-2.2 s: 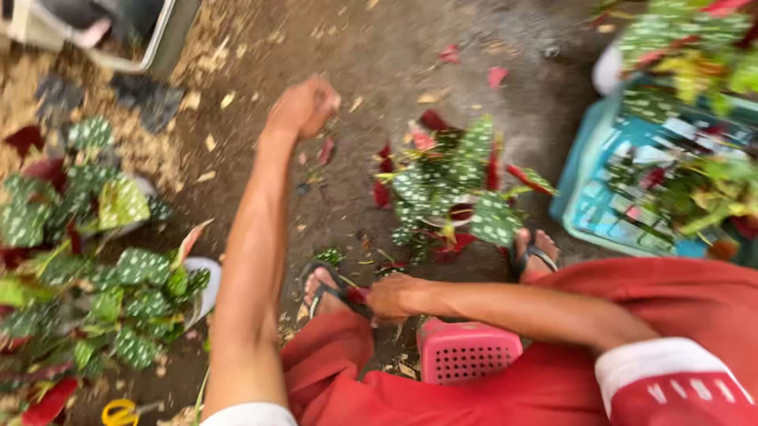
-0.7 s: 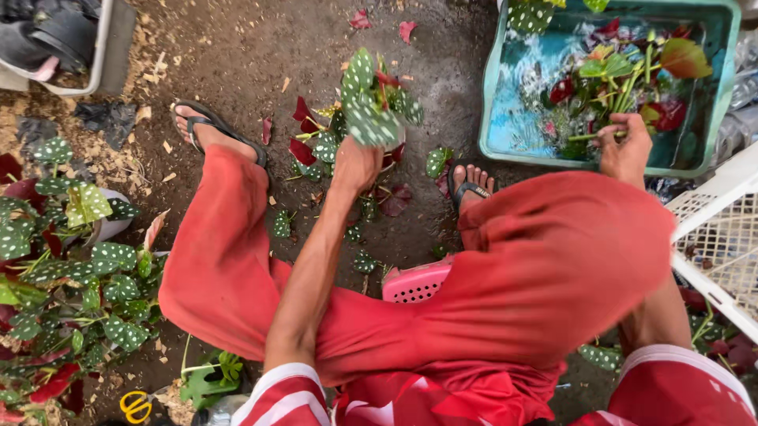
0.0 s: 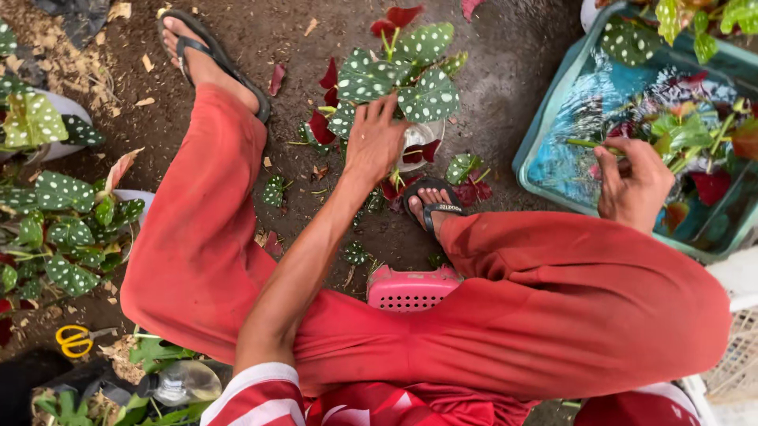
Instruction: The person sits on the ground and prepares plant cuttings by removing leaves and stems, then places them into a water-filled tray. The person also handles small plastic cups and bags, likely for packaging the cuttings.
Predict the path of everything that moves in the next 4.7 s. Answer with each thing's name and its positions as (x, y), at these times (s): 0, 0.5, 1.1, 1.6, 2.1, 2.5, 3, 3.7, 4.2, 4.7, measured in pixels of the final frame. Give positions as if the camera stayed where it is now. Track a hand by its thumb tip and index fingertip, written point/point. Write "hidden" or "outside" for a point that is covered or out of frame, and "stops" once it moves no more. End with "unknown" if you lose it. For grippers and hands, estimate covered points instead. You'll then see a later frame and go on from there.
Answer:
cutting with a bright green leaf: (616, 147) (488, 105) (416, 140) (383, 122) hidden hidden hidden hidden hidden hidden
cutting with a long green leaf: hidden hidden hidden hidden hidden outside outside (447, 120) (444, 109) (443, 140)
left hand: (402, 132)/(413, 120) (412, 165)/(411, 132) (360, 136)/(379, 121) (361, 135)/(369, 107) (424, 149)/(431, 135) (440, 162)/(444, 121) (425, 139)/(429, 134) (379, 123)/(381, 110) (399, 147)/(401, 125) (397, 140)/(418, 123)
right hand: (592, 151)/(600, 149) (471, 142)/(465, 124) (420, 179)/(404, 170) (390, 156)/(379, 144) (544, 145)/(533, 139) (686, 146)/(717, 146) (748, 139)/outside (429, 163)/(422, 150) (422, 155)/(425, 134) (417, 170)/(422, 153)

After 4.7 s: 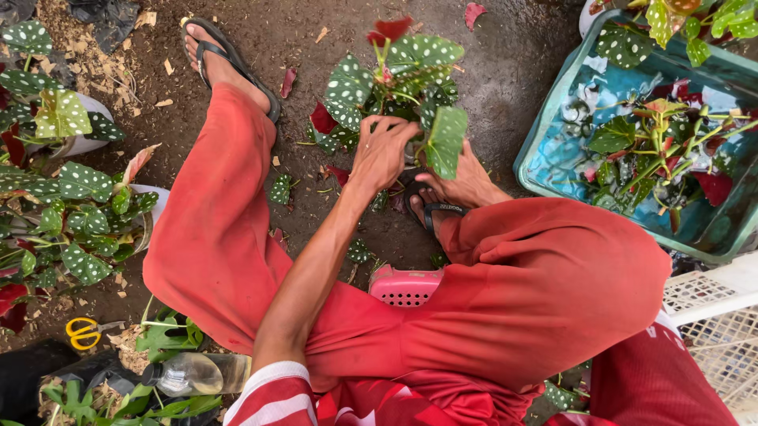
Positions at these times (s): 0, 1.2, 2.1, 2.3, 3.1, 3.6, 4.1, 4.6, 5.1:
cutting with a long green leaf: (442, 142) (449, 163) stops
cutting with several light green leaves: hidden hidden (532, 89) (438, 139) (427, 178) (444, 130) (410, 175) (419, 169) (431, 181)
left hand: (397, 142)/(417, 126) (395, 146)/(407, 133) (390, 138)/(402, 121) (385, 142)/(392, 123) (398, 140)/(398, 128) (395, 146)/(402, 125) (399, 161)/(405, 127) (403, 144)/(402, 120) (448, 144)/(444, 132)
right hand: (416, 172)/(421, 156) (465, 169)/(477, 147) (529, 134)/(535, 120) (455, 150)/(448, 140) (443, 164)/(436, 160) (452, 139)/(439, 125) (431, 156)/(418, 154) (421, 146)/(415, 136) (460, 82)/(461, 76)

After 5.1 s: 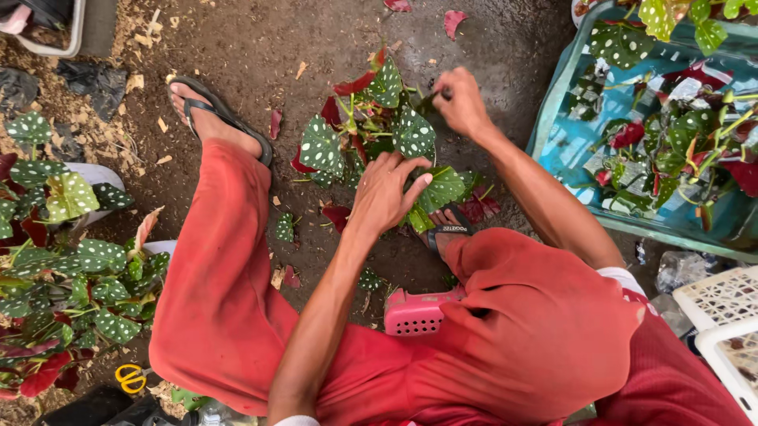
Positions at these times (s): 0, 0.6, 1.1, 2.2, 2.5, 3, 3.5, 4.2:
cutting with a round green leaf: (426, 102) (401, 77) (510, 40) (489, 136) (459, 149) (461, 162) (462, 165) (488, 142)
left hand: (428, 178)/(424, 164) (427, 185)/(422, 155) (433, 182)/(432, 152) (470, 175)/(470, 148) (452, 185)/(449, 172) (451, 198)/(452, 185) (448, 197)/(448, 183) (419, 219)/(400, 154)
right hand: (441, 98)/(441, 92) (410, 88)/(402, 74) (514, 78)/(508, 75) (473, 171)/(477, 159) (497, 165)/(493, 136) (469, 169)/(467, 170) (466, 181)/(459, 170) (492, 156)/(485, 148)

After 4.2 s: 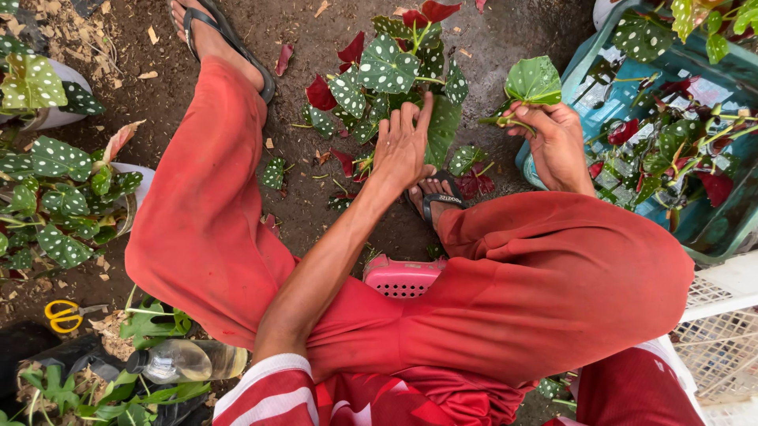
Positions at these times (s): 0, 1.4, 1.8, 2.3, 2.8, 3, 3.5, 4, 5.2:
cutting with a round green leaf: (528, 92) (420, 108) (424, 97) (424, 97) (424, 97) hidden hidden hidden hidden
cutting with a red-backed spotted leaf: hidden hidden hidden (710, 109) (630, 83) (510, 100) (435, 106) (435, 106) (450, 103)
left hand: (431, 171)/(428, 99) (425, 172)/(424, 157) (454, 144)/(446, 127) (453, 135)/(456, 128) (438, 148)/(438, 122) (435, 145)/(434, 123) (413, 123)/(408, 100) (422, 135)/(416, 124) (464, 118)/(437, 125)
right hand: (523, 112)/(518, 104) (430, 124)/(439, 91) (516, 138)/(522, 130) (704, 113)/(727, 104) (645, 115)/(654, 111) (517, 132)/(527, 129) (459, 167)/(449, 155) (438, 144)/(438, 143) (695, 171)/(714, 169)

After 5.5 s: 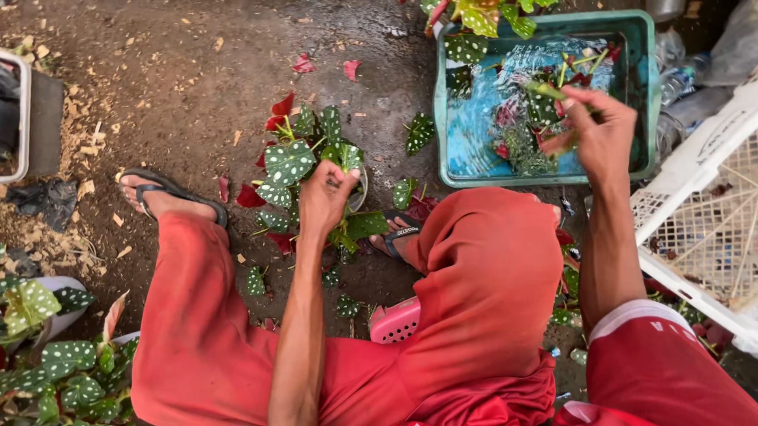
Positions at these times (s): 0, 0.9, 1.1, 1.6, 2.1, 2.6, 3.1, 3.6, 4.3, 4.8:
white pot of spotted begonia cuttings: (314, 172) (314, 172) (314, 172) (314, 172) (314, 172) (311, 192) (329, 192) (313, 183) (141, 147) (142, 139)
cutting with a red-backed spotted leaf: (346, 157) (336, 176) (336, 176) (336, 176) (336, 176) hidden hidden hidden hidden hidden
small thick-stemmed cutting: (554, 101) (348, 201) (339, 209) (325, 218) hidden hidden hidden hidden hidden hidden
left hand: (356, 172)/(340, 182) (343, 227)/(316, 188) (332, 227)/(315, 189) (254, 214)/(256, 205) (263, 207)/(258, 199) (282, 228)/(277, 224) (324, 239)/(299, 217) (308, 224)/(291, 213) (178, 180)/(182, 176) (185, 193)/(204, 185)
right hand: (563, 105)/(560, 89) (356, 211)/(350, 205) (345, 215)/(340, 208) (342, 216)/(338, 212) (346, 214)/(342, 213) (342, 215)/(339, 211) (353, 235)/(345, 232) (371, 192)/(370, 189) (440, 175)/(440, 168) (560, 78)/(566, 77)

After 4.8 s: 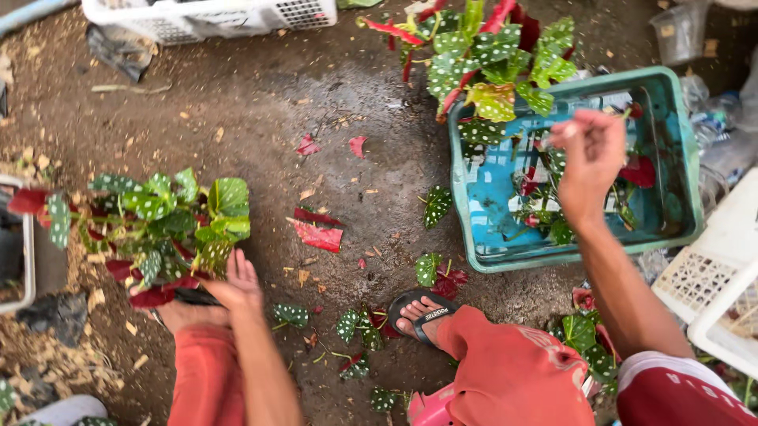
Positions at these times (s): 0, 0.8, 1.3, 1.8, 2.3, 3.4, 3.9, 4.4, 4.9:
white pot of spotted begonia cuttings: (166, 231) (182, 220) stops
white pot of begonia cuttings with a yellowish leaf: (491, 65) (484, 57) (478, 59) (471, 59) outside (378, 219) (348, 216) (335, 212) (335, 212)
left hand: (211, 269)/(228, 257) (438, 97)/(435, 78) (442, 93)/(431, 77) (428, 83)/(422, 73) (408, 38)/(387, 11) (419, 270)/(416, 272) (379, 228)/(397, 207) (370, 237)/(371, 208) (372, 238)/(371, 211)
right hand: (573, 130)/(580, 127) (543, 214)/(555, 204) (506, 243)/(521, 231) (520, 262)/(517, 244) (522, 266)/(522, 249) (515, 259)/(518, 240) (511, 257)/(517, 240) (547, 221)/(555, 212) (507, 154)/(510, 145)

